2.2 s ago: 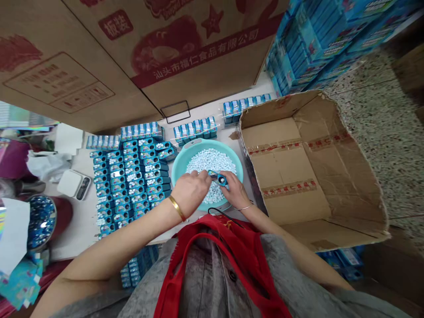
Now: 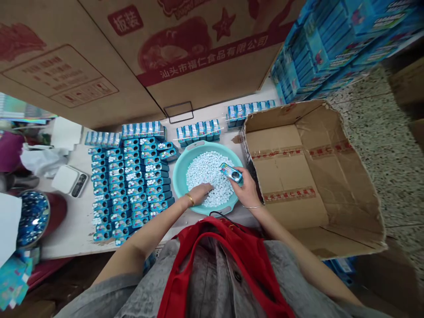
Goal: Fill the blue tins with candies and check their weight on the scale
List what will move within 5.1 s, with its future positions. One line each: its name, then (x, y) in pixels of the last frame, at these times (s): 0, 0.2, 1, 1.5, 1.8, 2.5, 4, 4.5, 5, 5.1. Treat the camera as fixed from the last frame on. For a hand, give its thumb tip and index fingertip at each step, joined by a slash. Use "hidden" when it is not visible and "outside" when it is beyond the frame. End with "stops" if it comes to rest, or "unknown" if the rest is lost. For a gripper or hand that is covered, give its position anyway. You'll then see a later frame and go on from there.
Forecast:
blue candy tin: (231, 173) (230, 174) (224, 177) (231, 173) (230, 175) (222, 181) (156, 161) (167, 158) (167, 163) (165, 169)
long metal scoop: (213, 188) (215, 191) (200, 166) (216, 188) (214, 190) (213, 177) (202, 178) stops
shallow open cardboard box: (305, 178) (305, 178) (305, 178) (305, 178) (305, 178) (305, 178) (299, 182) (331, 235) outside outside
left hand: (208, 195)/(215, 192) (206, 197)/(210, 191) (191, 172)/(197, 168) (208, 195)/(216, 193) (206, 198)/(208, 191) (205, 184)/(212, 178) (161, 165)/(155, 159) (170, 163)/(165, 157) (171, 169)/(164, 160) (169, 177)/(162, 168)
right hand: (231, 179)/(234, 169) (229, 179)/(231, 170) (226, 182)/(225, 173) (229, 179)/(233, 170) (228, 180)/(231, 171) (223, 186)/(220, 176) (338, 216)/(416, 233) unknown

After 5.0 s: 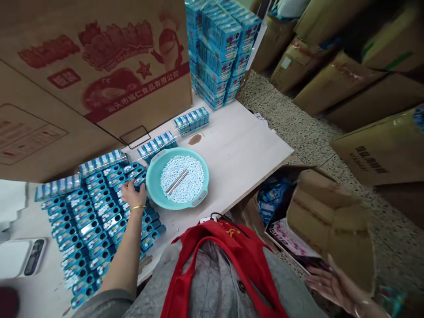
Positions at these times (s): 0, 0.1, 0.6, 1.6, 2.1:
teal basin of candies: (178, 178) (178, 178) (181, 183) (180, 190) (180, 190)
wrapped strip of blue tins: (156, 144) (156, 144) (156, 144) (156, 144) (145, 139)
left hand: (143, 185)/(134, 180) (143, 192)/(134, 188) (154, 233)/(153, 230) (135, 161)/(129, 159) (125, 147)/(119, 144)

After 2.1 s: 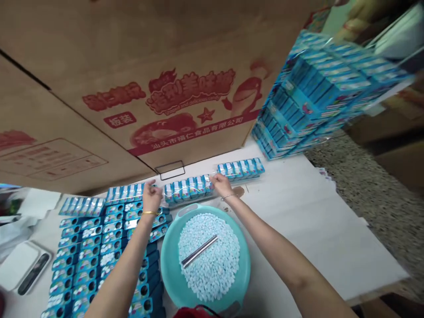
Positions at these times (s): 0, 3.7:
wrapped strip of blue tins: (187, 188) outside
left hand: (162, 187)/(157, 180) outside
right hand: (208, 174)/(215, 182) outside

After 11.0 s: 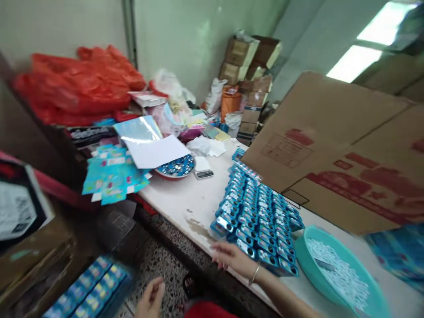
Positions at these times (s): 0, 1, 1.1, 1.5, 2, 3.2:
wrapped strip of blue tins: (248, 171) (252, 164) (252, 164) (250, 153) (215, 199) outside
right hand: (215, 255)/(212, 253) (262, 168)/(264, 171) (263, 167)/(264, 170) (264, 153)/(266, 156) (239, 199)/(238, 207) outside

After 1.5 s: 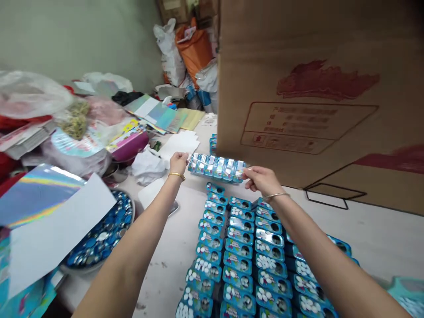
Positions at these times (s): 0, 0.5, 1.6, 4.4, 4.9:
wrapped strip of blue tins: (217, 167) outside outside hidden hidden

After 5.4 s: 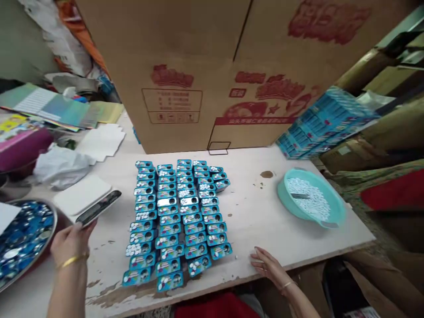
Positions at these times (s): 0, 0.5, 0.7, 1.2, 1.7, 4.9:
white digital scale: (86, 201) (273, 214) (257, 205) (246, 202) stops
left hand: (84, 221)/(77, 232) (272, 230)/(261, 236) (264, 216)/(256, 222) (274, 271)/(271, 269) (280, 247)/(279, 247) unknown
right hand: (257, 248)/(254, 248) (281, 236)/(281, 225) (287, 239)/(287, 225) (288, 240)/(291, 225) (299, 234)/(287, 230) unknown

